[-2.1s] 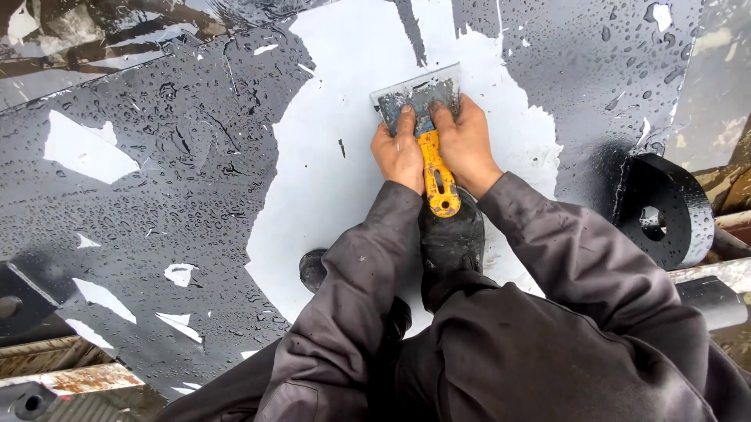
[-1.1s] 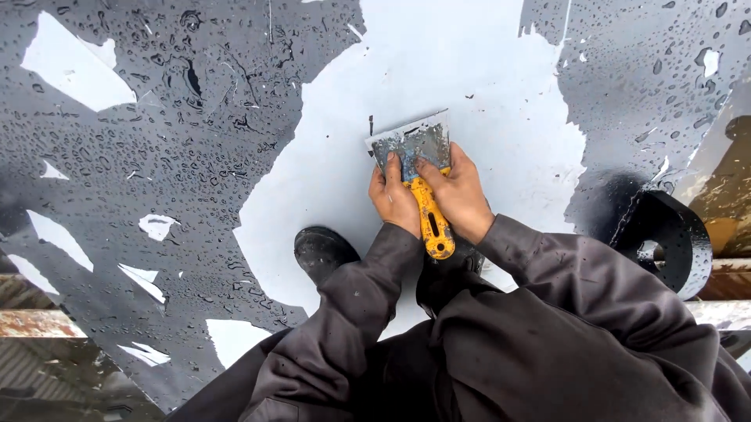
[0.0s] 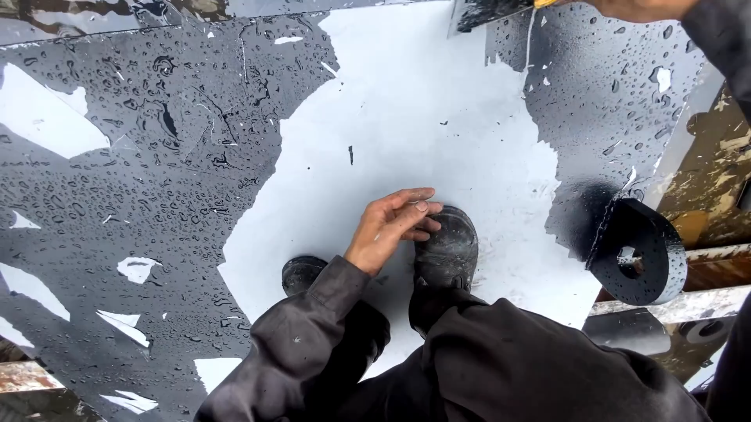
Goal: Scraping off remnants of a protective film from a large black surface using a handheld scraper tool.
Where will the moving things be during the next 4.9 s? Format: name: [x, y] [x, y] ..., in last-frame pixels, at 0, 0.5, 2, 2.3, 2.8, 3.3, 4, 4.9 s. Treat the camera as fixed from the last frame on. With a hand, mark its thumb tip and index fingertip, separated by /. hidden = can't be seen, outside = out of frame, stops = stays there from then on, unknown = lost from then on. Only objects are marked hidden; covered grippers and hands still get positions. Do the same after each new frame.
scraper with yellow handle: [373, 97] [292, 51] [397, 173] [336, 102] [300, 136] [380, 108] [323, 209] [302, 203]
small black film flake: hidden hidden hidden hidden [246, 118] [339, 88] hidden hidden
left hand: [422, 205]/[431, 191] [409, 201]/[423, 191] [328, 201]/[347, 200] [310, 209]/[328, 208] [318, 196]/[336, 198] [287, 206]/[314, 210] [292, 231]/[308, 228] [290, 233]/[305, 225]

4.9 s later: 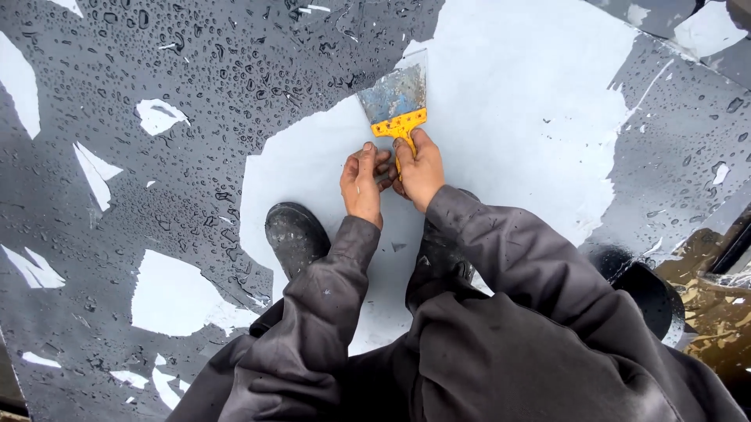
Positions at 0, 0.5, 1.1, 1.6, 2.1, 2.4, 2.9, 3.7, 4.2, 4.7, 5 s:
scraper with yellow handle: [398, 118] [373, 24] outside outside [426, 101] [421, 76] outside [471, 108] outside [533, 8] outside
left hand: [369, 141]/[379, 145] [365, 140]/[375, 145] [322, 136]/[332, 138] [363, 132]/[372, 136] [407, 103]/[423, 112] [411, 77]/[428, 86] outside [412, 97]/[425, 111] [419, 105]/[438, 116] [421, 107]/[434, 114] [402, 102]/[415, 111]
right hand: [398, 134]/[399, 135] [372, 46]/[372, 54] outside [433, 29]/[425, 38] [425, 123]/[416, 124] [418, 99]/[411, 102] outside [468, 129]/[458, 130] outside [544, 26]/[529, 52] outside

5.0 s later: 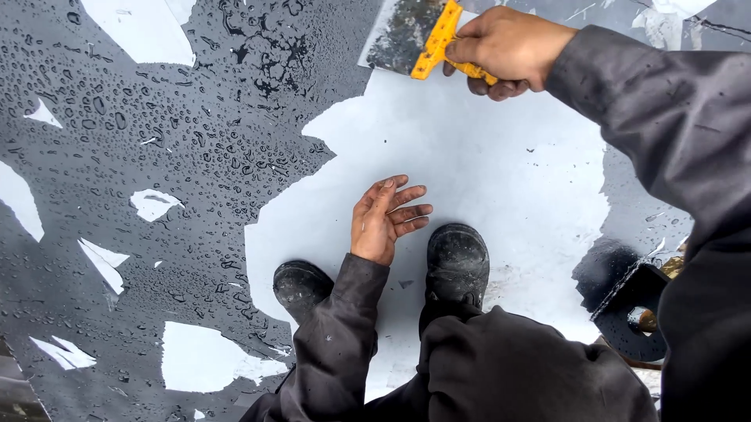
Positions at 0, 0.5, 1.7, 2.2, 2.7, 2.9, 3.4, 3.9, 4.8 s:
scraper with yellow handle: [433, 39] [338, 124] [380, 96] [368, 75] [369, 93] [403, 94] [436, 98] [409, 48] [347, 20]
left hand: [388, 183]/[402, 183] [341, 197]/[378, 194] [385, 137]/[388, 121] [347, 151]/[325, 145] [330, 113]/[306, 102] [297, 103]/[287, 105] [319, 69]/[310, 59] [399, 88]/[418, 91] [314, 54]/[284, 44]
right hand: [440, 48]/[439, 70] [356, 143]/[356, 151] [387, 111]/[382, 116] [376, 94]/[377, 108] [376, 119]/[376, 124] [417, 121]/[412, 132] [442, 122]/[432, 127] [413, 67]/[404, 74] [355, 34]/[347, 42]

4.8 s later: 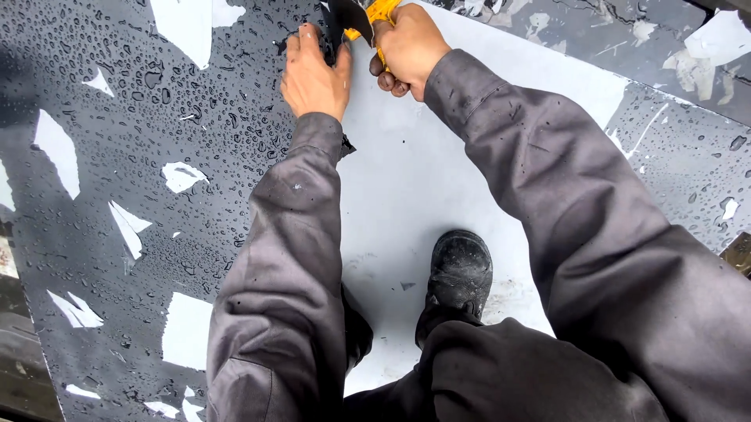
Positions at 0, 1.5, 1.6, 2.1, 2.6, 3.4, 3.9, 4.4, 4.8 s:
scraper with yellow handle: [373, 15] [430, 72] [414, 71] [368, 28] [215, 7] [317, 90] [376, 138] [346, 167] [331, 173]
narrow film scrap with white underside: [337, 23] [221, 34] [221, 34] [221, 34] [221, 34] [221, 34] hidden hidden hidden
left hand: [341, 45]/[314, 34] [276, 22]/[282, 13] [335, 59]/[332, 59] [358, 44]/[376, 57] [283, 125]/[306, 120] [277, 151]/[292, 141] [355, 198]/[372, 201] [322, 200]/[338, 204] [283, 165]/[268, 154]
right hand: [380, 29]/[372, 36] [438, 92]/[426, 103] [418, 89]/[409, 97] [369, 40]/[365, 57] [230, 16]/[234, 38] unknown

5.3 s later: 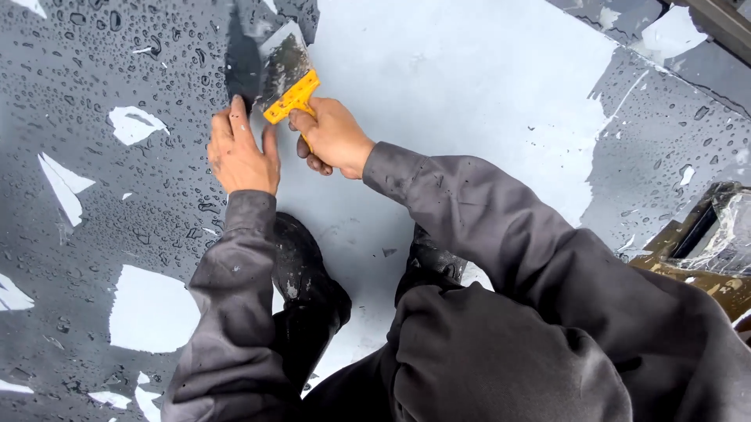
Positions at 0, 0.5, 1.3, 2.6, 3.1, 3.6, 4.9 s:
scraper with yellow handle: [290, 94] [394, 88] [331, 88] [308, 36] [295, 24] [376, 112] [261, 172]
long piece of dark film: [242, 61] [151, 50] hidden hidden hidden hidden hidden
torn piece of dark film: hidden hidden [266, 70] [276, 40] [220, 28] hidden hidden
left hand: [264, 130]/[247, 114] [254, 118]/[230, 91] [180, 154]/[179, 141] [284, 88]/[247, 76] [204, 53]/[199, 46] outside [143, 247]/[158, 242]
right hand: [295, 117]/[295, 130] [393, 112]/[379, 126] [342, 108]/[340, 119] [319, 52]/[325, 70] [318, 42]/[320, 63] [387, 142]/[379, 148] [273, 186]/[284, 200]

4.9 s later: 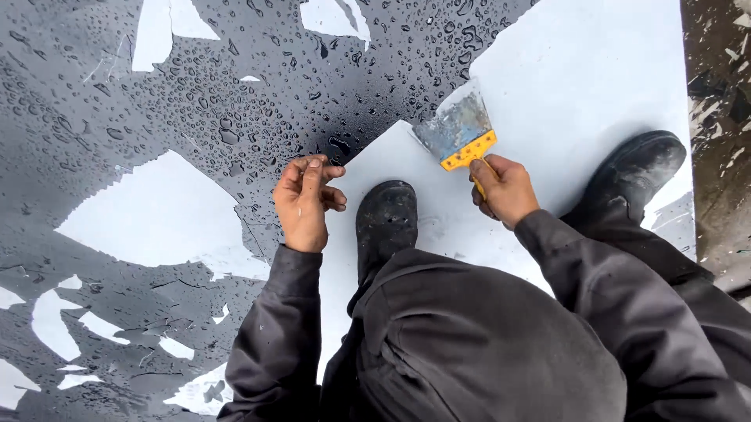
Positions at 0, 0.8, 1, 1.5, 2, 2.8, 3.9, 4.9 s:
scraper with yellow handle: [467, 147] [450, 121] [436, 122] [452, 103] [450, 111] [575, 111] [534, 34] outside
rounded piece of black film: hidden hidden [424, 88] [430, 85] [431, 75] [450, 61] [458, 54] hidden
left hand: [320, 163]/[327, 162] [462, 144]/[470, 153] [454, 144]/[456, 154] [470, 144]/[478, 155] [463, 128]/[469, 147] [446, 99]/[443, 93] [461, 85]/[455, 112] [544, 55]/[542, 44]
right hand: [476, 168]/[475, 185] [455, 137]/[451, 150] [442, 137]/[441, 150] [460, 128]/[461, 144] [457, 119]/[451, 135] [579, 134]/[557, 148] [535, 45]/[527, 68] outside/[711, 6]

